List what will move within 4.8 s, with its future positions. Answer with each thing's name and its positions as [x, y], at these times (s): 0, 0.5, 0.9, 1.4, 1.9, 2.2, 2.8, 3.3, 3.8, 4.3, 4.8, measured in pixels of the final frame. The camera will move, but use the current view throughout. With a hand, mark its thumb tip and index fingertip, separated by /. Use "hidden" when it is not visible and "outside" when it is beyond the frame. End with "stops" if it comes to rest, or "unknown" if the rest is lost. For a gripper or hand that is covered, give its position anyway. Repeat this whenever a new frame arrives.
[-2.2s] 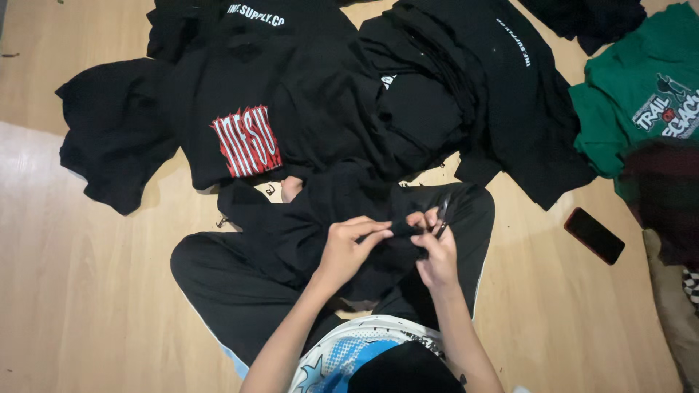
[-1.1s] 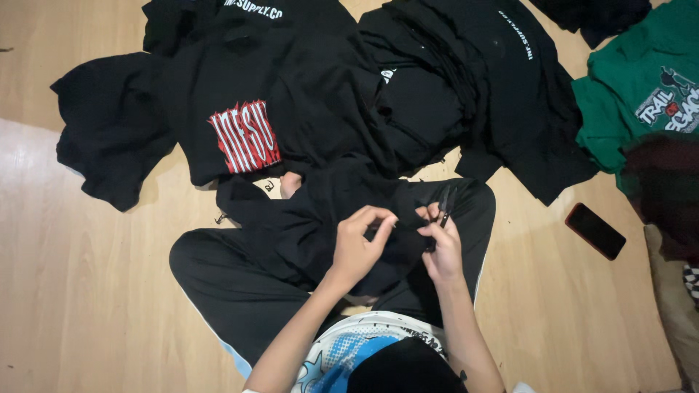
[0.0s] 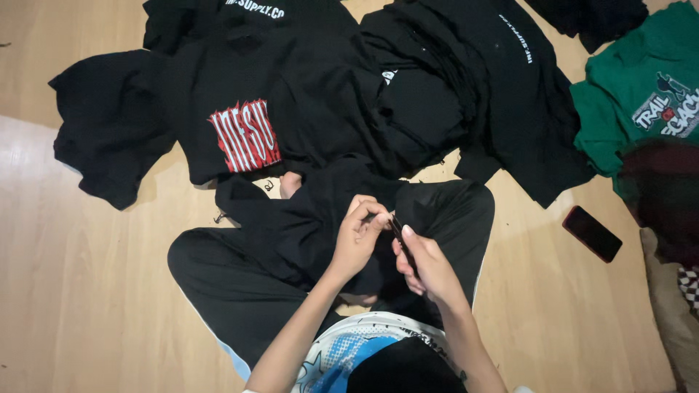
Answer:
black T-shirt: [328, 214] [329, 214] [333, 215] [368, 229] [369, 232] [367, 229] [369, 220] [369, 234] stops
black thread snips: [402, 238] [409, 219] [421, 222] [442, 209] hidden hidden hidden hidden hidden hidden hidden
left hand: [387, 219]/[389, 224] [387, 217]/[390, 226] [384, 224]/[386, 214] [359, 214]/[362, 231] [360, 217]/[355, 223] [404, 245]/[394, 227] [395, 237]/[393, 234] [342, 214]/[353, 227] [339, 204]/[347, 226] [362, 230]/[346, 236] [352, 210]/[345, 172]
right hand: [408, 231]/[393, 257] [418, 224]/[408, 242] [396, 231]/[401, 224] [436, 220]/[421, 230] [429, 239]/[420, 231] [419, 252]/[407, 238] [418, 279]/[404, 245] [424, 276]/[410, 244] [431, 270]/[413, 237] [454, 236]/[445, 242] [447, 238]/[441, 247]

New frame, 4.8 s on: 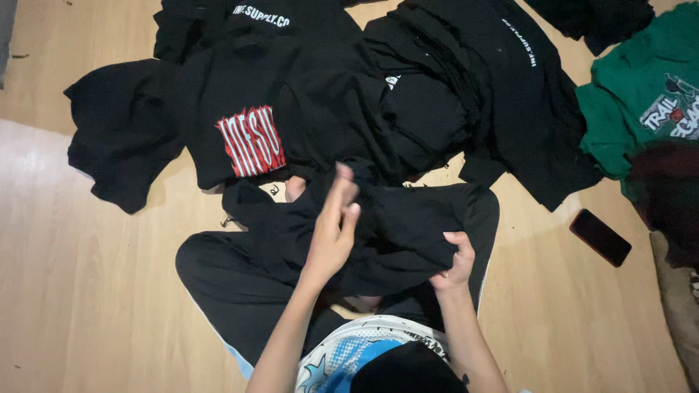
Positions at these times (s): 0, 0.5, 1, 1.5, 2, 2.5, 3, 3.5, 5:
black T-shirt: [374, 231] [383, 232] [381, 231] [385, 220] [371, 231] [366, 215] [369, 214] [365, 215] [356, 211]
left hand: [354, 211]/[347, 174] [385, 245]/[381, 232] [376, 227]/[365, 230] [397, 237]/[387, 234] [324, 214]/[327, 221] [412, 244]/[404, 242] [382, 230]/[391, 235] [379, 232]/[380, 226] [398, 258]/[378, 239]
right hand: [451, 240]/[444, 249] [447, 243]/[440, 252] [446, 239]/[439, 249] [443, 243]/[438, 253] [446, 241]/[437, 250] [436, 246]/[431, 258] [438, 242]/[435, 257] [436, 243]/[436, 259] [442, 228]/[449, 214]

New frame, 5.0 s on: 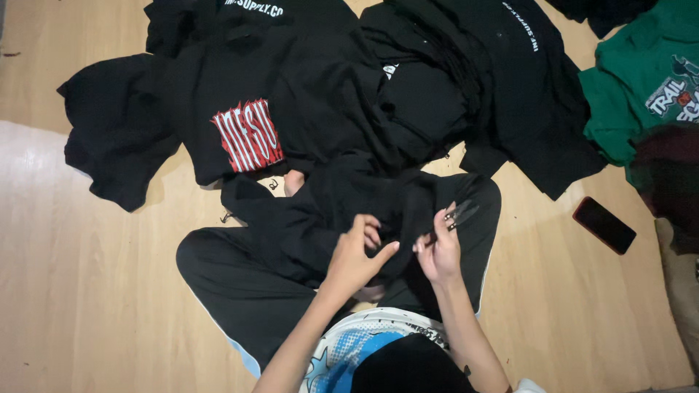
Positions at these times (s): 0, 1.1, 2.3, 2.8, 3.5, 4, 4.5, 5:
black T-shirt: [355, 205] [363, 199] [391, 223] [397, 224] [393, 224] [385, 194] [370, 190] [377, 183]
black thread snips: [457, 216] hidden hidden hidden hidden hidden hidden [439, 206]
left hand: [398, 253]/[377, 234] [404, 252]/[372, 218] [399, 261]/[364, 227] [366, 223]/[366, 200] [362, 242]/[363, 222] [395, 268]/[412, 229] [333, 192]/[321, 183] [376, 211]/[356, 187]
right hand: [442, 221]/[449, 206] [419, 250]/[424, 222] [450, 196]/[426, 193] [463, 190]/[438, 185] [457, 198]/[417, 191] [460, 183]/[426, 174] [389, 254]/[391, 224] [423, 219]/[421, 201]

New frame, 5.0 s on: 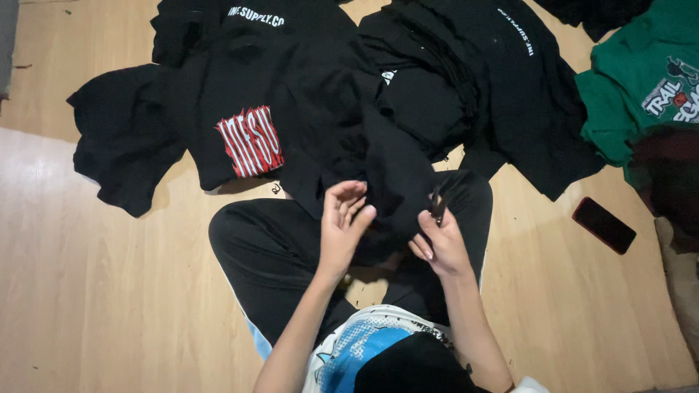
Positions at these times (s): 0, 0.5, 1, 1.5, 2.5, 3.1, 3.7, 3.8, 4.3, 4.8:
black T-shirt: [377, 186] [384, 188] [379, 188] [376, 199] stops
black thread snips: [438, 207] [445, 225] [434, 239] [434, 250] [408, 259] stops
left hand: [376, 213]/[357, 190] [414, 262]/[399, 221] [390, 232]/[391, 250] [394, 244]/[391, 265] [393, 246]/[385, 271] [394, 241]/[391, 269] stops
right hand: [423, 220]/[421, 203] [428, 235]/[429, 216] [418, 251]/[411, 243] [426, 264]/[427, 237] [408, 271]/[405, 255] stops

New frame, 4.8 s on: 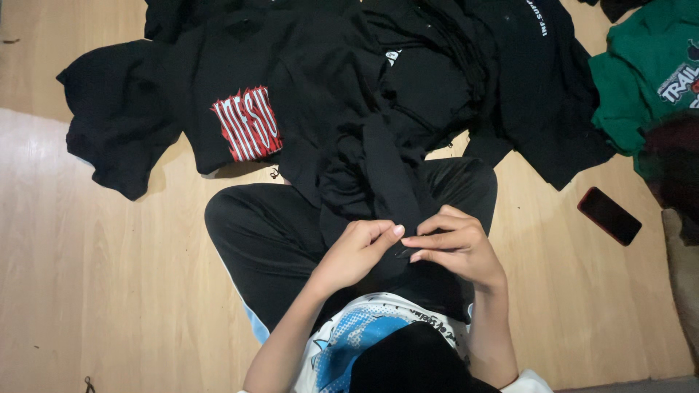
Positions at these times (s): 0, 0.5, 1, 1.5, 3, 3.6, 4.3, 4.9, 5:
black T-shirt: [377, 190] [376, 190] [376, 190] [376, 190] [385, 176] [386, 179] [393, 183] [385, 184] [385, 184]
black thread snips: [412, 251] [412, 252] [412, 253] [412, 251] [449, 225] [445, 236] [499, 227] [462, 247] [443, 251]
left hand: [398, 232]/[391, 262] [402, 235]/[391, 264] [402, 235]/[395, 262] [404, 237]/[399, 262] [368, 190]/[375, 220] [408, 236]/[412, 214] [393, 232]/[388, 222] [391, 219]/[400, 218] [400, 227]/[410, 222]
right hand: [409, 262]/[407, 249] [411, 263]/[410, 252] [411, 267]/[408, 252] [412, 264]/[409, 249] [414, 225]/[409, 219] [406, 229]/[422, 214] [467, 204]/[456, 209] [431, 224]/[441, 203] [408, 246]/[415, 212]

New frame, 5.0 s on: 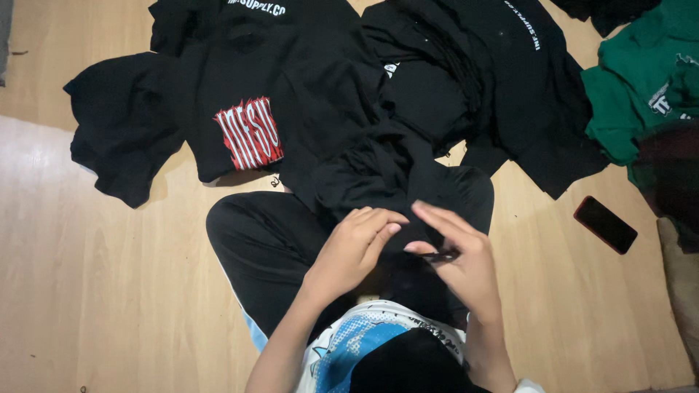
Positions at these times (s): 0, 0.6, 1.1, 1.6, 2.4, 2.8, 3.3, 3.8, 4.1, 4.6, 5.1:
black thread snips: [441, 257] [479, 241] [468, 250] [459, 249] [441, 256] [449, 225] [438, 240] [430, 236] [425, 240] [424, 239] [481, 248]
left hand: [399, 232]/[409, 228] [367, 233]/[381, 221] [362, 219]/[372, 233] [406, 240]/[364, 230] [403, 235]/[388, 234] [402, 233]/[377, 236] [400, 236]/[375, 236] [408, 240]/[402, 231] [406, 241]/[401, 234] [407, 245]/[399, 237] [400, 256]/[411, 226]
right hand: [407, 251]/[414, 218] [436, 237]/[444, 223] [422, 251]/[434, 224] [430, 228]/[429, 255] [403, 258]/[414, 238] [444, 233]/[437, 212] [425, 249]/[428, 229] [420, 246]/[422, 227] [416, 250]/[419, 230] [418, 246]/[416, 232] [455, 229]/[457, 227]

